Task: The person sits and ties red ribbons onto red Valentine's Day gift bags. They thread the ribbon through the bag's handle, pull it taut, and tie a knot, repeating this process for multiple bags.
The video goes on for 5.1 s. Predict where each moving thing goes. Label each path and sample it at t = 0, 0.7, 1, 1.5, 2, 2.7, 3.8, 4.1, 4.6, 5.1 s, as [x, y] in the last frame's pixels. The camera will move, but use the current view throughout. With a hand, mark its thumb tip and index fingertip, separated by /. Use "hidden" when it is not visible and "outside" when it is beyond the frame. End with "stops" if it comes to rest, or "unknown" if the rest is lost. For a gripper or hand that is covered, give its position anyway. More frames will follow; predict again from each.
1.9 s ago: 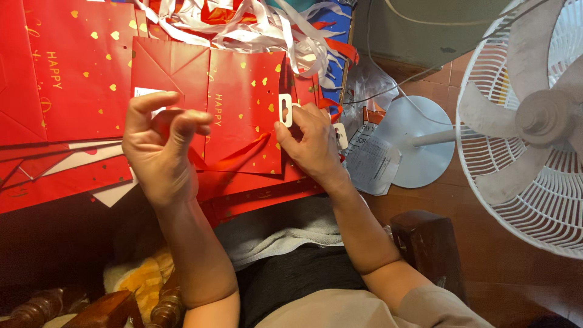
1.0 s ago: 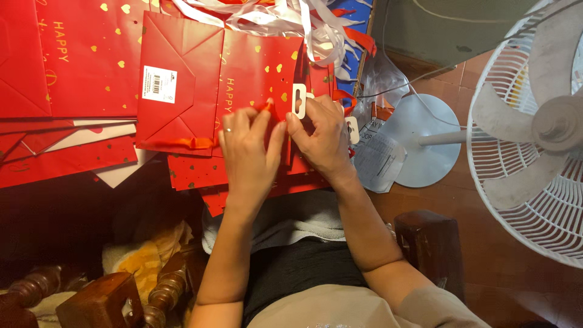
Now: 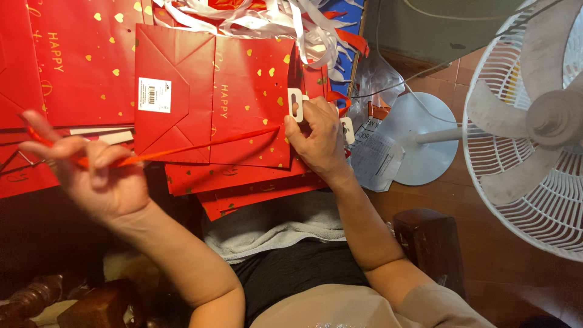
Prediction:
red Valentine's gift bag: [214, 97] [214, 98] [213, 97] [214, 104] [215, 105] [216, 105] [215, 106] [215, 106] [213, 105] [228, 96]
red ribbon: [164, 152] [260, 150] [271, 137] [261, 158] [258, 154] [261, 157] [305, 84] [344, 71] [329, 69] [277, 100]
left hand: [27, 159]/[36, 133] [257, 92]/[259, 86] [265, 89]/[262, 86] [261, 98]/[261, 105] [266, 120]/[270, 118] [265, 105]/[269, 117] [261, 98]/[261, 92] [261, 93]/[262, 84] [275, 125]/[264, 92] [278, 151]/[277, 116]
right hand: [288, 119]/[295, 115] [289, 121]/[292, 83] [287, 122]/[285, 85] [289, 112]/[275, 92] [289, 98]/[290, 93] [309, 86]/[312, 81] [370, 87]/[374, 68] [398, 89]/[414, 66] [344, 134]/[360, 109] [272, 147]/[266, 121]

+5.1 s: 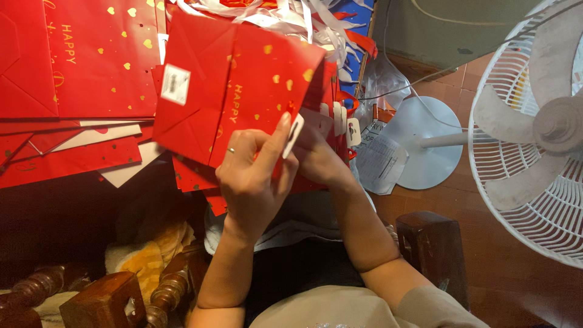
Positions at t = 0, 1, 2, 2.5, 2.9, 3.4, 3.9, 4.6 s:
red Valentine's gift bag: [237, 94] [229, 91] [218, 110] [227, 106] [228, 105] [222, 110] [217, 114] [206, 102]
red ribbon: hidden hidden hidden hidden hidden [462, 124] [355, 134] [355, 138]
left hand: [285, 150]/[285, 115] [196, 99]/[178, 74] [302, 112]/[270, 70] [306, 106]/[272, 63] [305, 105]/[271, 64] [305, 109]/[271, 69] [297, 126]/[269, 80] [263, 120]/[262, 112]
right hand: [278, 146]/[272, 121] [270, 163]/[257, 110] [243, 11]/[238, 7] outside unknown

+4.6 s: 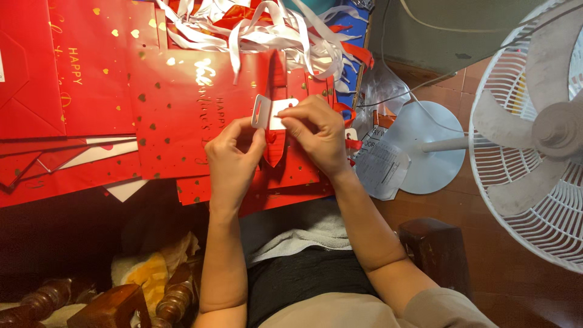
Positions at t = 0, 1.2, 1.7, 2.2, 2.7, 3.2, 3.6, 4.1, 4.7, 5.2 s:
red Valentine's gift bag: [205, 114] [204, 112] [205, 112] [206, 113] [214, 109] stops
red ribbon: [352, 144] [348, 146] [349, 146] [351, 147] [247, 127] [237, 105] [223, 125] [178, 141] [242, 144] [269, 129]
left hand: [261, 130]/[260, 121] [269, 135]/[264, 128] [243, 128]/[245, 127] [261, 135]/[260, 126] [265, 133]/[263, 126] [265, 126]/[264, 119] [212, 122]/[213, 118] [83, 154]/[87, 146] [199, 109]/[190, 89] [262, 95]/[261, 85]
right hand: [284, 121]/[282, 115] [274, 140]/[280, 135] [274, 138]/[279, 130] [279, 137]/[283, 130] [283, 133]/[283, 121] [284, 131]/[276, 113] [285, 130]/[282, 119] [277, 120]/[293, 121] [286, 115]/[287, 85] [284, 121]/[282, 81]

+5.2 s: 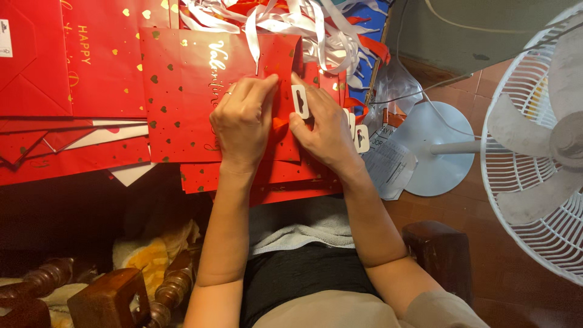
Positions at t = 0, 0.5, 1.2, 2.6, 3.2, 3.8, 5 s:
red Valentine's gift bag: [223, 97] [216, 129] [221, 131] [231, 124] [226, 129] [226, 132] [232, 123]
red ribbon: [278, 123] [270, 157] [269, 160] [275, 106] [327, 95] [306, 106] hidden
left hand: [273, 88]/[273, 78] [269, 114]/[269, 100] [265, 114]/[268, 103] [263, 101]/[264, 86] [283, 115]/[268, 94] [308, 154]/[278, 100] [285, 156]/[276, 129]
right hand: [294, 116]/[294, 74] [295, 143]/[282, 110] [299, 115]/[296, 106] [324, 122]/[319, 104] [361, 79]/[358, 73] [353, 108]/[338, 91] [286, 161]/[284, 126]

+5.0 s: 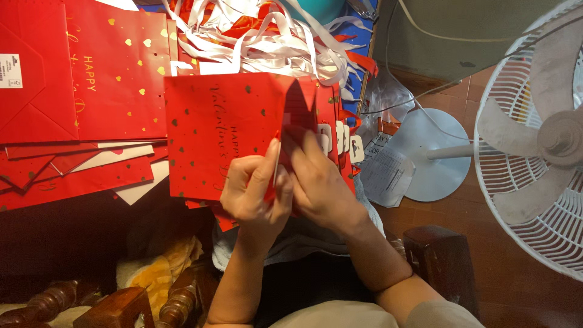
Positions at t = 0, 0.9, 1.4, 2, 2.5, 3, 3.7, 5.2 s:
red Valentine's gift bag: [75, 75] [75, 75] [75, 75] [75, 75] [75, 75] [77, 75] [63, 73] [189, 98]
red ribbon: hidden hidden hidden [260, 28] [259, 76] [260, 74] [263, 76] [264, 40]
left hand: [284, 166]/[274, 142] [302, 152]/[278, 117] [235, 21]/[232, 9] [228, 51]/[233, 41] [241, 133]/[222, 106] [178, 84]/[132, 52] [157, 77]/[107, 37] [262, 142]/[253, 137]
right hand: [285, 171]/[282, 138] [308, 129]/[302, 117] [278, 131]/[274, 118] [282, 132]/[282, 108] [275, 130]/[269, 103] [239, 156]/[242, 147] [244, 155]/[249, 149] [292, 122]/[292, 117]

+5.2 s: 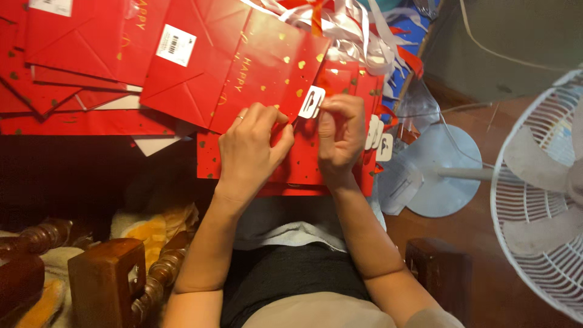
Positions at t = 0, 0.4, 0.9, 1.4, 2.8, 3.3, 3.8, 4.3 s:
red Valentine's gift bag: [235, 66] [233, 73] [230, 68] [232, 74] [235, 78] stops
red ribbon: [317, 20] [329, 54] [326, 55] [327, 58] [327, 57] [243, 101] [215, 105] [183, 150]
left hand: [290, 126]/[282, 120] [274, 120]/[274, 109] [272, 120]/[275, 109] [276, 122]/[281, 111] [285, 112]/[276, 105] [273, 113]/[272, 104] [229, 108]/[234, 103] [120, 163]/[121, 140]
right hand: [325, 113]/[326, 107] [299, 123]/[303, 118] [291, 123]/[293, 117] [294, 126]/[298, 121] [296, 125]/[300, 104] [295, 126]/[298, 101] [300, 124]/[304, 104] [304, 120]/[315, 94]

